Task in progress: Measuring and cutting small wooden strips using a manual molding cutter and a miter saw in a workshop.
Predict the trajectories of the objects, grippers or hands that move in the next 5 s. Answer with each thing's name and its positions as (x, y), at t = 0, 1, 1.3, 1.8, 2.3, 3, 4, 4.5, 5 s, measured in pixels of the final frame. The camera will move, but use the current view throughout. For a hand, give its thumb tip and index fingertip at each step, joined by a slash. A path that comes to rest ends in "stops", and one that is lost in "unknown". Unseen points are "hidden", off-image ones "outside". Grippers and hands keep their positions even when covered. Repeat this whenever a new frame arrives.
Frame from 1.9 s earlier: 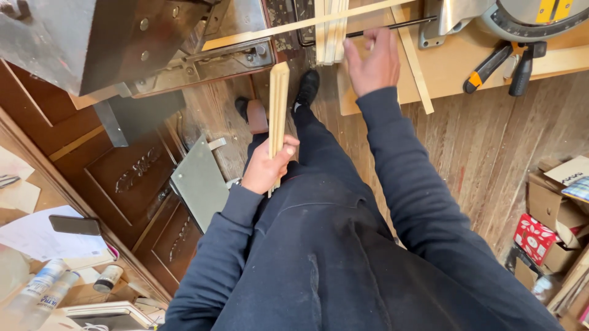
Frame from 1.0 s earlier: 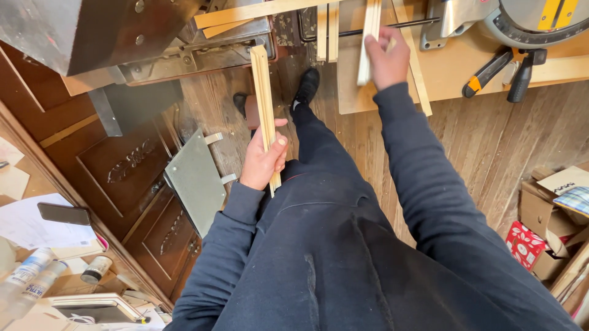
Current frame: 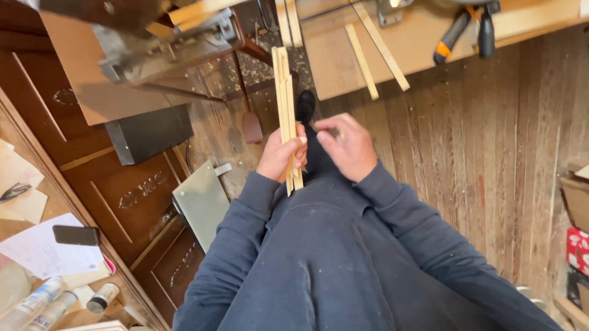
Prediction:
bundle of wooden strips: (287, 118) outside outside outside outside outside outside hidden hidden
small wooden offcut: (336, 134) (557, 214) (580, 185) hidden hidden hidden hidden hidden (529, 55)
left hand: (304, 138)/(303, 135) outside outside outside outside outside outside outside/(582, 109) (470, 92)/(462, 107)
right hand: (322, 134)/(320, 125) (547, 207)/(542, 200) (572, 177)/(566, 171) (577, 146)/(574, 142) outside outside outside outside (526, 56)/(533, 58)

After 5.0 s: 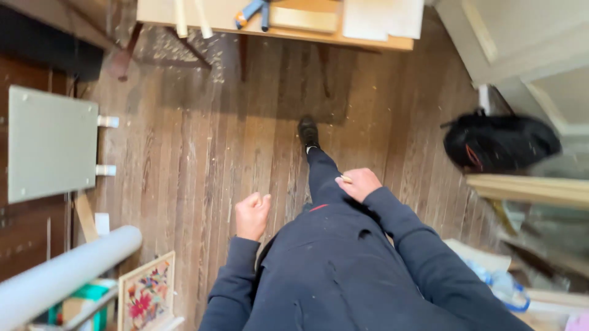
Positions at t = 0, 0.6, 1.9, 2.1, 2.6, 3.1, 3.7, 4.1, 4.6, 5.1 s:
short wooden strip: (180, 17) (180, 17) (180, 17) (176, 23) outside outside outside outside outside outside
small wooden offcut: (345, 178) (308, 79) (155, 2) (157, 5) outside outside outside outside outside outside
left hand: (269, 196)/(256, 210) (220, 195)/(218, 198) (43, 106)/(46, 109) (11, 62)/(14, 64) outside outside outside outside outside outside
right hand: (340, 178)/(350, 183) (314, 83)/(315, 83) (144, 8)/(157, 7) (146, 10)/(156, 10) outside outside outside outside outside outside

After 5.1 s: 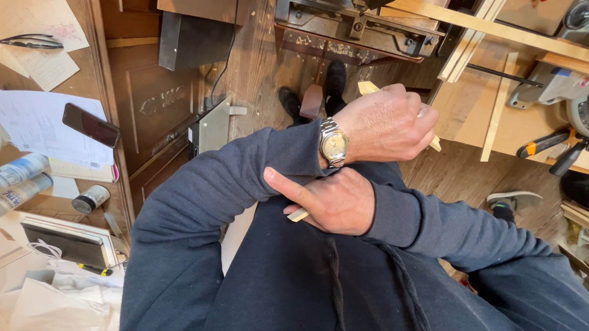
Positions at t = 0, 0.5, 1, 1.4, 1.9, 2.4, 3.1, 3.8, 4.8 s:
short wooden strip: (399, 116) (399, 115) (399, 117) (393, 115) (337, 108) (342, 100) (395, 90) (366, 101) (434, 63)
long wooden strip: (491, 28) (491, 28) (491, 28) (491, 28) (491, 28) (498, 34) (483, 75) (407, 89) (509, 59)
small wooden offcut: (298, 215) (297, 213) (298, 213) (305, 204) (448, 20) (420, 4) (438, 72) (460, 7) (529, 9)
left hand: (414, 135)/(401, 123) (413, 134)/(402, 122) (412, 134)/(403, 123) (401, 132)/(393, 123) (333, 115)/(329, 112) (343, 107)/(335, 104) (394, 80)/(392, 78) (364, 91)/(364, 91) (431, 52)/(430, 33)
right hand: (291, 213)/(271, 169) (290, 211)/(272, 166) (290, 211)/(273, 167) (296, 207)/(277, 157) (442, 29)/(446, 7) (415, 13)/outside (414, 80)/(424, 68) (463, 22)/(480, 10) (528, 33)/(550, 20)

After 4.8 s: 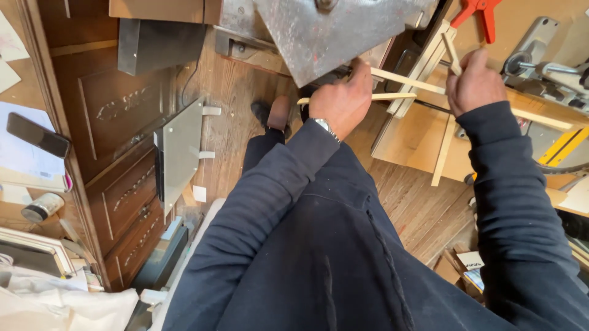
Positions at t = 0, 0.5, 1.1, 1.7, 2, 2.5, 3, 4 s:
short wooden strip: (359, 97) (369, 89) (368, 90) (364, 87) stops
small wooden offcut: (453, 53) (443, 53) (439, 55) (437, 54) (439, 55) (441, 53) (440, 54) (431, 52)
left hand: (357, 86)/(356, 69) (366, 80)/(360, 73) stops
right hand: (451, 74)/(469, 66) (442, 71)/(459, 64) (437, 71)/(455, 65) (439, 71)/(455, 65) (439, 71)/(455, 65) (439, 68)/(456, 63) (440, 70)/(456, 62) (431, 68)/(446, 60)

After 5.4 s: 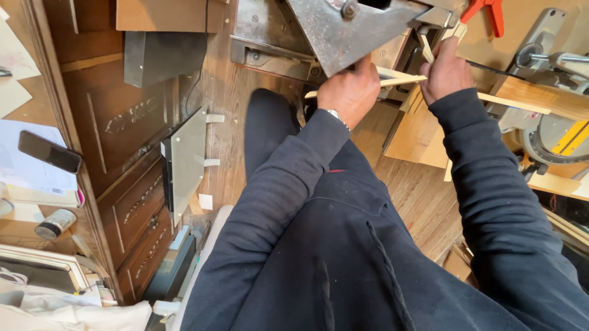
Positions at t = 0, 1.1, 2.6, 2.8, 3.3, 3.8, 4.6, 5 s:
short wooden strip: (365, 85) (290, 152) (185, 187) (188, 184) (216, 181) (157, 58) (181, 26) (237, 49)
long wooden strip: (442, 87) (450, 129) (197, 256) (173, 281) (202, 246) (62, 280) (98, 74) (121, 54)
small wooden offcut: (426, 49) (471, 104) (243, 161) (308, 186) (359, 223) (311, 182) (189, 60) (191, 48)
left hand: (365, 76)/(359, 71) (306, 145)/(297, 117) (188, 191)/(190, 189) (183, 189)/(187, 184) (213, 188)/(226, 189) (162, 61)/(171, 53) (172, 31)/(201, 4) (105, 20)/outside
right hand: (428, 62)/(442, 52) (465, 114)/(478, 118) (253, 178)/(261, 172) (303, 187)/(307, 182) (345, 209)/(330, 217) (291, 174)/(299, 185) (206, 71)/(194, 27) (204, 58)/(194, 31)

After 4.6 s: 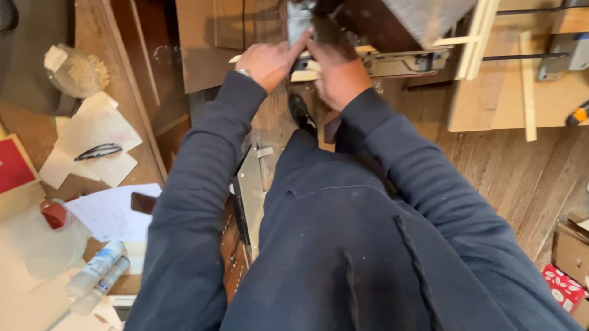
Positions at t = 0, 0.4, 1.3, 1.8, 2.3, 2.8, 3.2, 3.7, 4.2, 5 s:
short wooden strip: (290, 52) (348, 52) (339, 52) (325, 50) (431, 119) (527, 183) outside outside outside outside
long wooden strip: (357, 50) (313, 57) (271, 60) (268, 61) (436, 176) outside outside outside stops
small wooden offcut: (306, 74) (305, 66) (294, 60) (281, 63) (325, 159) (539, 205) outside outside outside outside
left hand: (282, 59)/(306, 28) (225, 68)/(211, 47) (233, 55)/(227, 47) (223, 54)/(220, 49) (260, 134)/(261, 125) (423, 166)/(425, 160) outside outside outside outside
right hand: (320, 81)/(311, 45) (315, 71)/(307, 50) (301, 62)/(295, 48) (300, 63)/(293, 49) (340, 154)/(340, 149) (553, 202)/(560, 194) outside outside outside outside

